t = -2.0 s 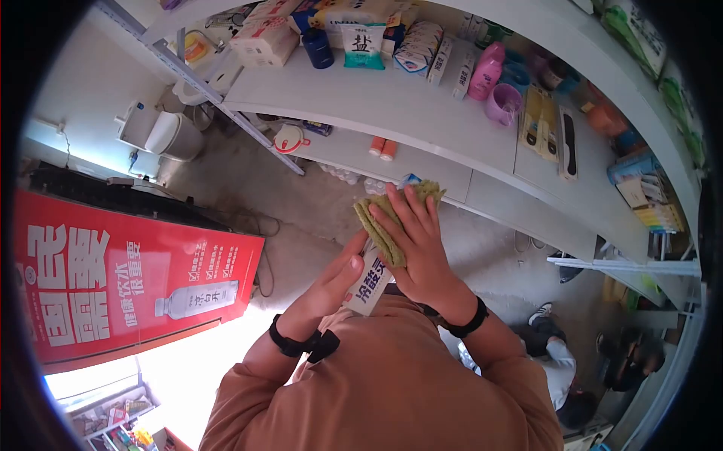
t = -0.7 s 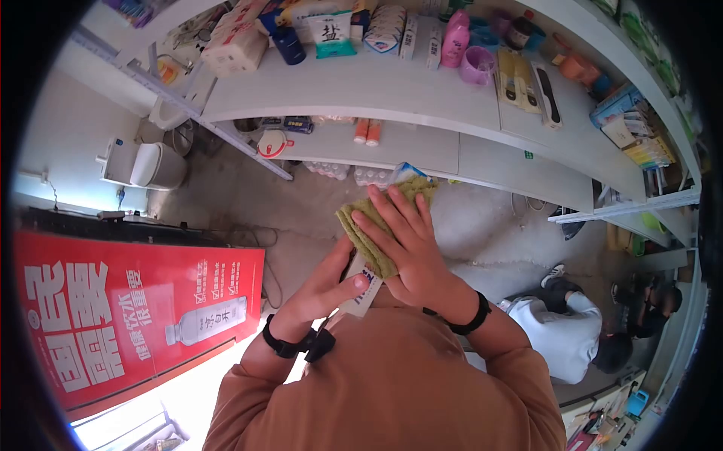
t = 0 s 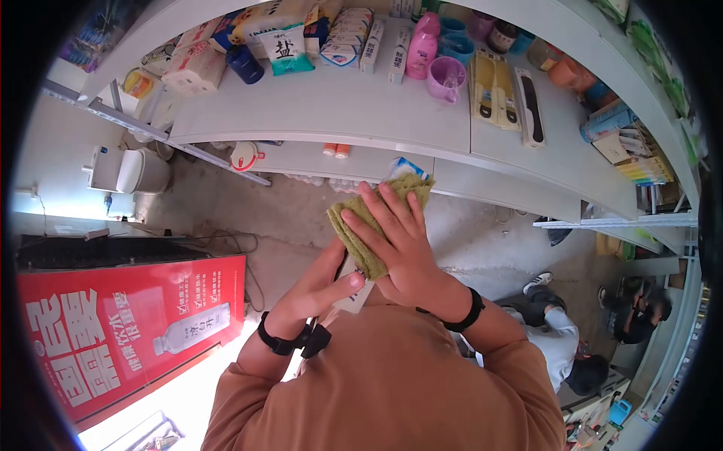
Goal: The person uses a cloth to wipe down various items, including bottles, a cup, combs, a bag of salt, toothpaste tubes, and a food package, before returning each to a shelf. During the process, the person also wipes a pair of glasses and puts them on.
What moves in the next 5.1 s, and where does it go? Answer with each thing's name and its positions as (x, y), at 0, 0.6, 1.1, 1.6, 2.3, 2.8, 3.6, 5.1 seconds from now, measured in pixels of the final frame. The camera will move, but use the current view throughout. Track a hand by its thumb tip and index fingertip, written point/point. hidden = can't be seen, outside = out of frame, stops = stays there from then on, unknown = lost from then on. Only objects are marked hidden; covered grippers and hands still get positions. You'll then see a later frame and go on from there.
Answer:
green cleaning cloth: (372, 223) (319, 260) (294, 299) (307, 294) (401, 224) (394, 193) (319, 147) (477, 203)
white and blue toothpaste box: (377, 237) (318, 279) (289, 320) (296, 316) (393, 202) (400, 158) (294, 167) (383, 128)
left hand: (362, 279)/(362, 220) (302, 318)/(315, 253) (277, 349)/(293, 289) (275, 339)/(300, 275) (387, 232)/(373, 182) (376, 168)/(399, 155) (300, 188)/(338, 164) (393, 145)/(383, 131)
right hand: (366, 257)/(347, 213) (314, 289)/(294, 250) (288, 322)/(273, 287) (295, 319)/(280, 285) (395, 262)/(394, 194) (394, 232)/(387, 179) (301, 177)/(330, 116) (476, 202)/(475, 188)

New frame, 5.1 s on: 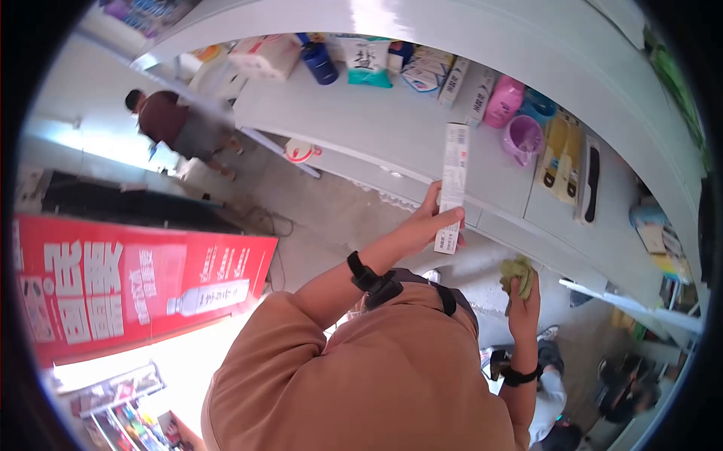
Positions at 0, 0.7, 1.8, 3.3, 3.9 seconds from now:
green cleaning cloth: (516, 278) (512, 275) (538, 305) (468, 269) (586, 216)
white and blue toothpaste box: (453, 187) (441, 163) hidden (466, 94) (466, 94)
white and blue toothpaste box: (480, 98) (480, 98) (480, 98) (501, 221) (517, 264)
left hand: (458, 209)/(451, 184) (442, 195)/(437, 164) (469, 98)/(468, 89) (475, 199)/(493, 204) (519, 274)/(524, 237)
right hand: (515, 278)/(519, 262) (511, 274)/(512, 260) (539, 304)/(541, 293) (464, 265)/(476, 222) (577, 226)/(593, 195)

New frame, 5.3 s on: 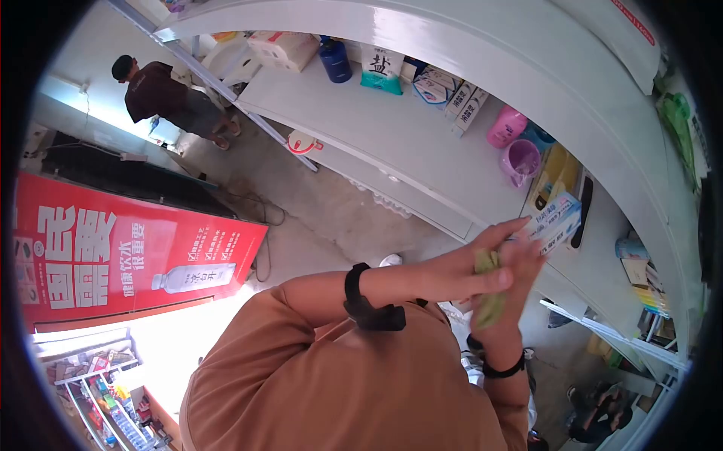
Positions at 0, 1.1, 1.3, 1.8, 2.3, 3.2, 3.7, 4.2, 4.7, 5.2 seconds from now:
green cleaning cloth: (488, 288) (483, 273) (578, 234) (505, 245) (490, 247) (469, 256) (523, 294) (536, 325) (534, 311) (528, 308)
white and blue toothpaste box: (517, 250) (529, 243) (519, 261) (507, 226) (498, 218) (470, 194) (487, 132) (500, 136) (513, 140) (513, 140)
purple plastic cup: (521, 160) (521, 160) (521, 160) (521, 160) (521, 160) (521, 160) (521, 160) (521, 160) (516, 165) (488, 160)
left hand: (511, 279)/(520, 226) (498, 312)/(518, 220) (492, 301)/(516, 234) (487, 205)/(496, 231) (479, 211)/(491, 213) (454, 213)/(458, 179) (471, 145)/(468, 121) (489, 123)/(492, 107) (522, 198)/(516, 165) (494, 192)/(484, 167)
right hand: (469, 286)/(510, 237) (470, 288)/(494, 237) (555, 242)/(587, 211) (498, 254)/(521, 210) (472, 257)/(502, 218) (474, 266)/(486, 229) (523, 298)/(549, 281) (540, 328)/(558, 318) (534, 314)/(557, 302) (529, 311)/(548, 297)

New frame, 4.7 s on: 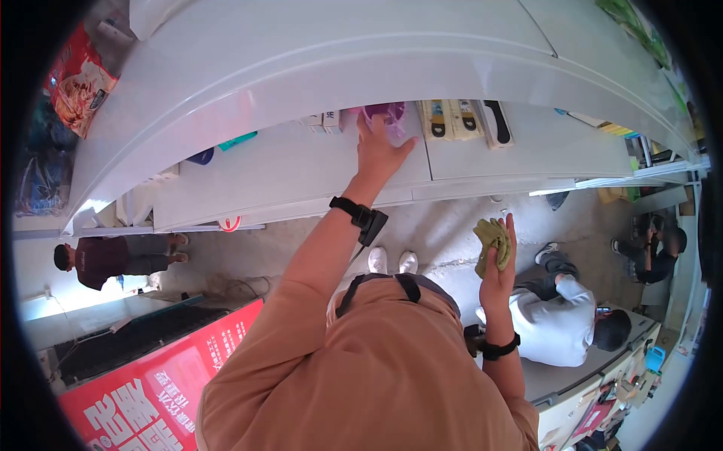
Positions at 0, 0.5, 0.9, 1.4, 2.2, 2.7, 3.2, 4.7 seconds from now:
green cleaning cloth: (491, 244) (488, 241) (478, 235) (480, 232) (452, 240) (421, 268) (444, 262) (361, 284)
purple plastic cup: (384, 116) (349, 137) (348, 150) (353, 153) (423, 214) (393, 236) (408, 232) (339, 272)
left hand: (411, 141)/(382, 117) (375, 161)/(349, 147) (372, 171)/(346, 158) (377, 178)/(350, 163) (423, 233)/(409, 180) (383, 239)/(381, 184) (399, 246)/(387, 207) (325, 263)/(314, 234)
right hand: (493, 247)/(512, 217) (490, 244)/(503, 216) (480, 237)/(492, 209) (482, 235)/(495, 207) (438, 247)/(456, 197) (404, 282)/(426, 211) (420, 259)/(443, 202) (344, 297)/(340, 246)

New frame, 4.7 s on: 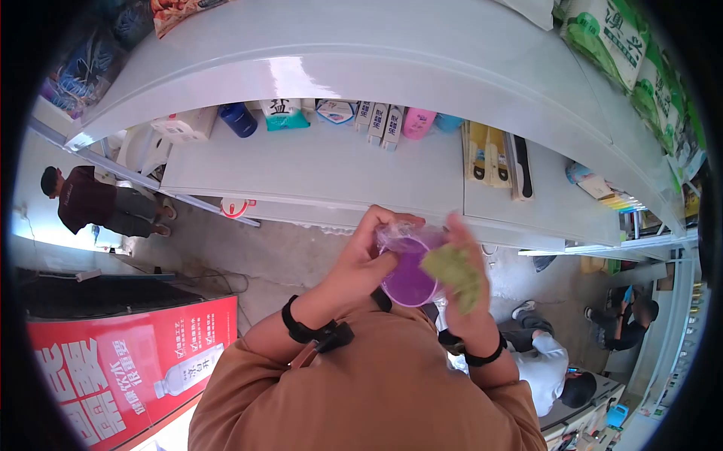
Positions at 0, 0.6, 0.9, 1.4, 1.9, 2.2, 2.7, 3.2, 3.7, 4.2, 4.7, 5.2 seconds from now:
green cleaning cloth: (454, 274) (441, 284) (482, 260) (521, 256) (530, 264) (544, 284) (544, 284) (549, 265) (416, 250) (392, 256) (460, 220) (534, 253)
purple plastic cup: (409, 268) (418, 264) (436, 254) (498, 252) (472, 175) (456, 158) (454, 146) (450, 141) stops
yellow comb in white-backed package: (477, 151) (477, 151) (477, 151) (477, 151) (477, 151) (477, 151) (477, 151) (477, 151) (477, 151) (481, 164) (497, 211) (506, 222)
left hand: (399, 256)/(400, 225) (412, 254)/(417, 231) (424, 243)/(433, 219) (474, 256)/(488, 220) (448, 181)/(454, 161) (432, 149)/(430, 136) (436, 142)/(435, 121) (505, 221)/(487, 178) (425, 249)/(420, 238) (393, 253)/(392, 242) (453, 211)/(460, 207) (510, 250)/(519, 249)
right hand: (432, 285)/(441, 237) (431, 280)/(440, 239) (471, 262)/(481, 223) (519, 253)/(512, 240) (531, 261)/(525, 249) (547, 281)/(543, 270) (546, 283)/(543, 272) (552, 266)/(544, 246) (480, 185)/(492, 155) (484, 192)/(481, 164) (512, 268)/(509, 246) (504, 309)/(502, 288)

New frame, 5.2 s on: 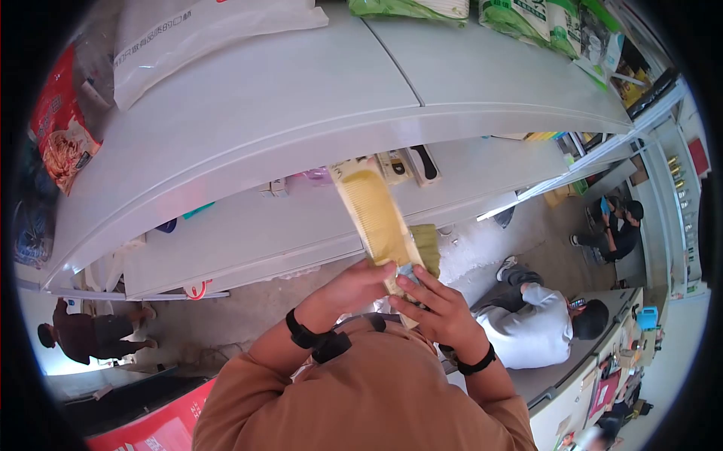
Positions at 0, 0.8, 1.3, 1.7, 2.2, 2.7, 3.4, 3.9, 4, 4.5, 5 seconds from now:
green cleaning cloth: (423, 248) (249, 281) (320, 277) (375, 303) (308, 310) (257, 289) (264, 286) (292, 260) (305, 251) (341, 196) (337, 205)
yellow comb in white-backed package: (378, 231) (310, 275) (387, 292) (379, 309) (379, 273) (405, 179) (399, 170) (408, 177) (417, 176) (407, 229) (365, 233)
left hand: (387, 259)/(409, 248) (268, 297)/(270, 251) (339, 289)/(336, 256) (396, 321)/(385, 303) (298, 304)/(296, 290) (250, 286)/(249, 274) (260, 284)/(256, 274) (290, 256)/(288, 246) (295, 245)/(300, 236) (309, 174)/(349, 158) (342, 219)/(344, 195)
right hand: (416, 311)/(396, 297) (372, 320)/(356, 316) (447, 327)/(426, 324) (438, 334)/(419, 335) (439, 284)/(426, 279) (414, 198)/(408, 176) (385, 190)/(382, 157) (412, 198)/(405, 171) (424, 208)/(418, 178) (460, 267)/(462, 249) (423, 264)/(416, 260)

